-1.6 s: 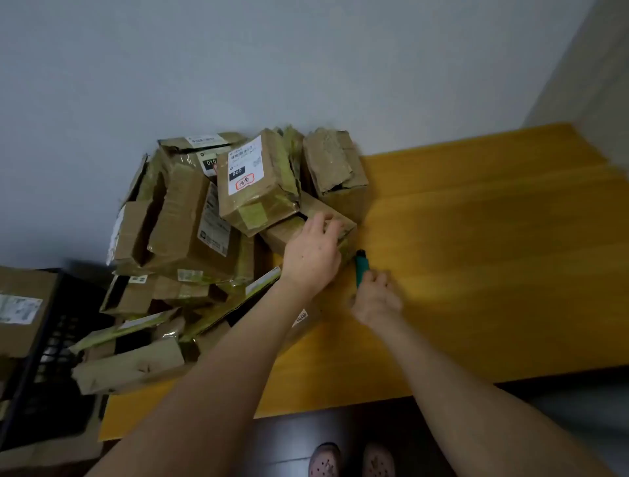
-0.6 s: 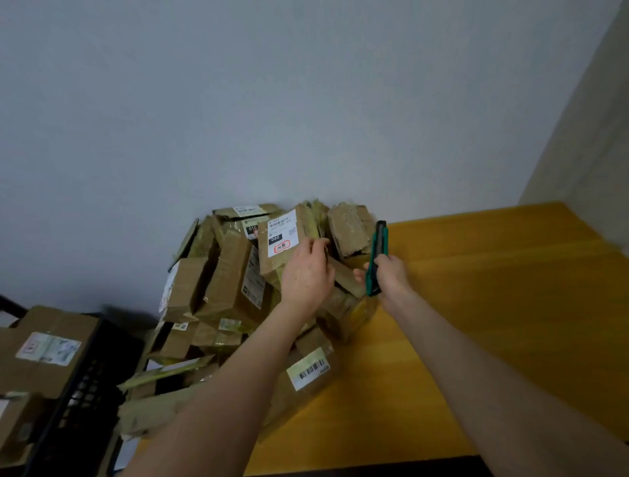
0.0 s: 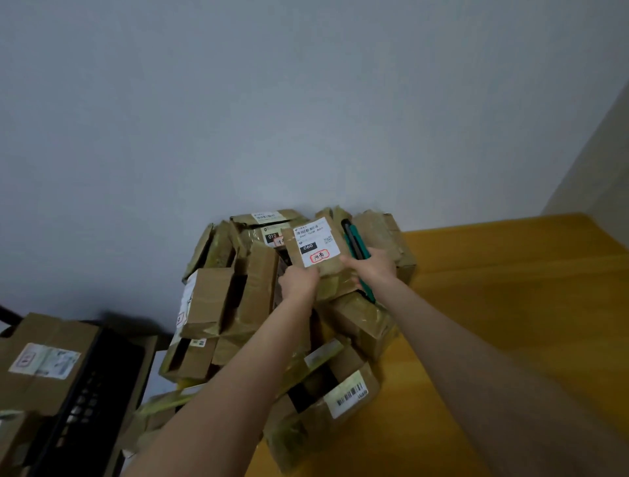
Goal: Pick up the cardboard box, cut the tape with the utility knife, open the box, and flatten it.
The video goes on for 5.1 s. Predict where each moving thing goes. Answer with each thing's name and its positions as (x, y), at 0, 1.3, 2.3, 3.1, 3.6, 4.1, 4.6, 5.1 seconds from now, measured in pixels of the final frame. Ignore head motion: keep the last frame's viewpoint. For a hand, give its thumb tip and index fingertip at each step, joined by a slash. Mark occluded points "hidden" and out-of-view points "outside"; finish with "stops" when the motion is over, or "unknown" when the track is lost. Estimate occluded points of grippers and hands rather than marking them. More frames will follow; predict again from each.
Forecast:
green utility knife: (360, 260) (506, 343) (519, 360) (515, 362) (515, 348) (504, 314) (511, 328) (551, 382)
small taped cardboard box with white label: (319, 256) (455, 370) (457, 383) (447, 372) (446, 354) (443, 342) (442, 337) (447, 351)
left hand: (314, 268)/(305, 271) (450, 390)/(443, 332) (420, 396)/(429, 343) (428, 387)/(428, 333) (438, 379)/(420, 324) (462, 363)/(422, 305) (461, 360)/(432, 300) (463, 369)/(447, 311)
right hand: (340, 254)/(354, 251) (504, 348)/(496, 336) (518, 350)/(507, 366) (513, 351)/(504, 356) (516, 338)/(506, 343) (505, 303)/(494, 310) (508, 316)/(498, 314) (539, 367)/(519, 336)

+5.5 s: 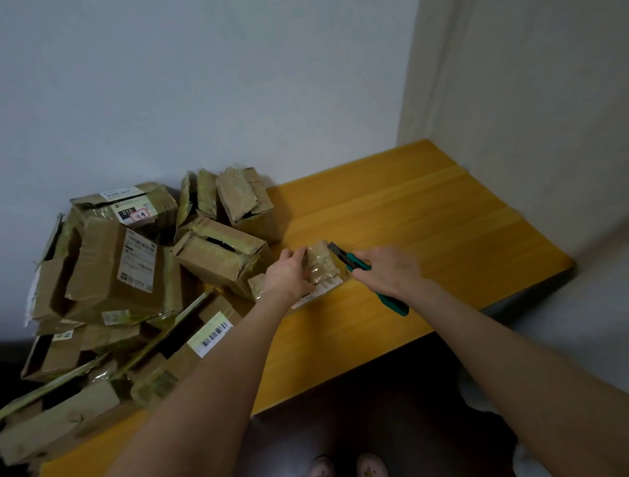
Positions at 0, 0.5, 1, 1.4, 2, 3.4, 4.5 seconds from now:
green utility knife: (369, 277) (384, 294) (384, 306) (387, 312) (396, 313) (334, 254) (343, 299)
small taped cardboard box with white label: (302, 276) (313, 281) (316, 284) (315, 285) (315, 286) (315, 280) (320, 281)
left hand: (311, 285)/(302, 243) (323, 286)/(322, 255) (326, 289)/(328, 259) (327, 291)/(329, 257) (330, 298)/(329, 257) (301, 249)/(295, 232) (301, 251)/(298, 234)
right hand: (353, 266)/(348, 247) (371, 281)/(372, 276) (372, 292)/(373, 277) (374, 300)/(376, 295) (384, 299)/(390, 307) (326, 242)/(328, 249) (329, 287)/(335, 273)

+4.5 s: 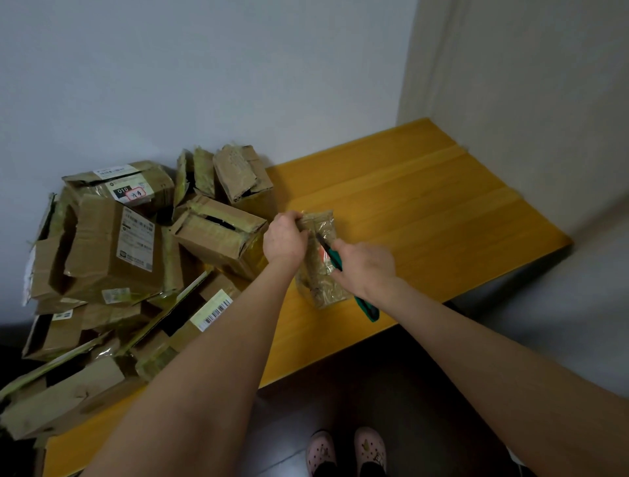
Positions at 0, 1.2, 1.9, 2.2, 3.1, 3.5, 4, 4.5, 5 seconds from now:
green utility knife: (346, 275) (359, 297) (346, 258) (343, 268) (379, 293) (376, 297) (377, 308) (381, 296) (378, 299)
small taped cardboard box with white label: (321, 259) (318, 260) (305, 272) (296, 278) (302, 273) stops
left hand: (302, 228)/(299, 212) (297, 231)/(287, 219) (275, 272)/(255, 244) (303, 288)/(307, 239) (315, 285)/(315, 248) (318, 284)/(316, 249) (315, 277)/(317, 247) stops
right hand: (331, 263)/(337, 250) (349, 284)/(351, 283) (344, 245)/(343, 247) (338, 255)/(337, 256) (360, 280)/(358, 259) (358, 283)/(361, 260) (357, 295)/(362, 275) (364, 282)/(367, 261) (360, 286)/(360, 266)

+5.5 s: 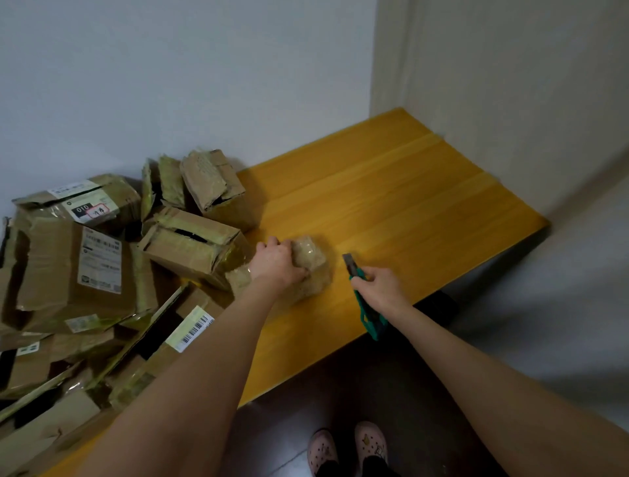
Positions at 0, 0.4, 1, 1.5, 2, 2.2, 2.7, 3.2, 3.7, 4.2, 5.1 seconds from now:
green utility knife: (363, 295) (328, 284) (324, 305) stops
small taped cardboard box with white label: (282, 273) (290, 283) (299, 284) (288, 274) (282, 271) (281, 262) (302, 239) (297, 231) (302, 247) (296, 249) (286, 248)
left hand: (307, 270)/(289, 241) (287, 271)/(271, 257) (291, 287)/(279, 271) (260, 253)/(258, 231) (254, 246)/(252, 255) (251, 241)/(251, 252) (278, 273)/(264, 255) (258, 253)/(263, 257) (282, 235)/(280, 251) (262, 240)/(265, 255) (258, 230)/(226, 205)
right hand: (352, 277)/(351, 277) (329, 293)/(346, 262) (302, 278)/(304, 286) (292, 259)/(297, 276) (303, 238)/(308, 254) (307, 230)/(308, 244) (313, 246)/(317, 251) (319, 239)/(321, 243) (298, 240)/(332, 227) (324, 239)/(333, 239) (325, 216)/(331, 229)

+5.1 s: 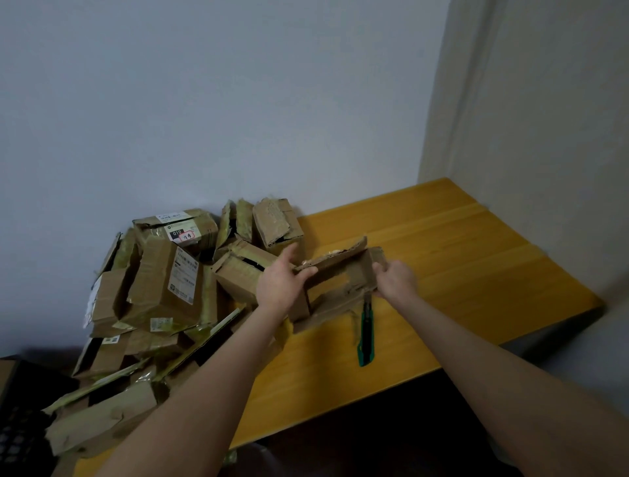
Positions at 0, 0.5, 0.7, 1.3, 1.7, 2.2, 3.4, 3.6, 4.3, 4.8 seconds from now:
small taped cardboard box with white label: (336, 285) (335, 282) (349, 277) (326, 283) (335, 284) (347, 274) (340, 271) (336, 267) (356, 244) (354, 245)
left hand: (317, 266)/(293, 243) (300, 284)/(272, 269) (288, 278)/(294, 266) (302, 283)/(286, 264) (322, 281)/(303, 250) (318, 283)/(321, 269) (293, 262)/(302, 265) (297, 260)/(278, 251) (294, 230)/(305, 244) (310, 231)/(319, 242)
right hand: (373, 263)/(376, 275) (373, 267)/(370, 269) (392, 268)/(389, 265) (394, 256)/(381, 268) (374, 266)/(378, 265) (370, 260)/(380, 272) (393, 272)/(385, 270) (389, 263)/(388, 260) (411, 249)/(408, 242) (397, 256)/(400, 260)

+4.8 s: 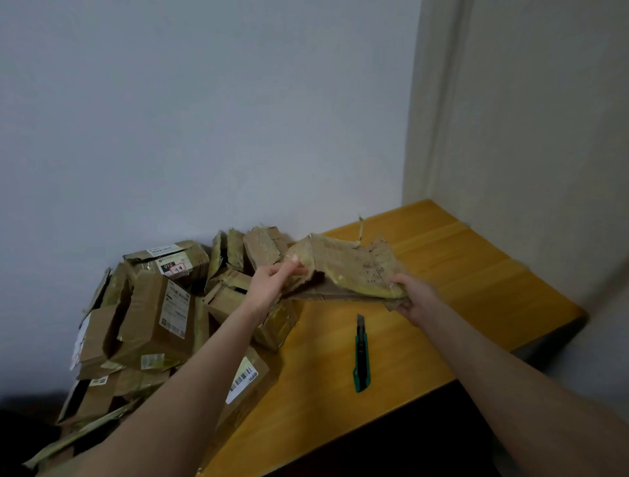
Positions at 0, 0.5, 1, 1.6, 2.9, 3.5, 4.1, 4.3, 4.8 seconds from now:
small taped cardboard box with white label: (342, 269) (329, 271) (356, 267) (399, 279) (395, 291) (400, 289) (398, 290) (399, 285) (421, 252)
left hand: (299, 259)/(308, 269) (293, 269)/(285, 264) (326, 264)/(324, 263) (382, 273)/(361, 271) (398, 284)/(382, 270) (409, 292)/(388, 277) (402, 296)/(385, 277) (384, 290)/(374, 272) (412, 271)/(402, 258)
right hand: (384, 279)/(388, 282) (381, 271)/(386, 274) (413, 271)/(422, 270) (418, 283)/(416, 265) (394, 277)/(394, 260) (404, 288)/(403, 272) (401, 287)/(402, 272) (401, 309)/(395, 285) (428, 269)/(423, 252)

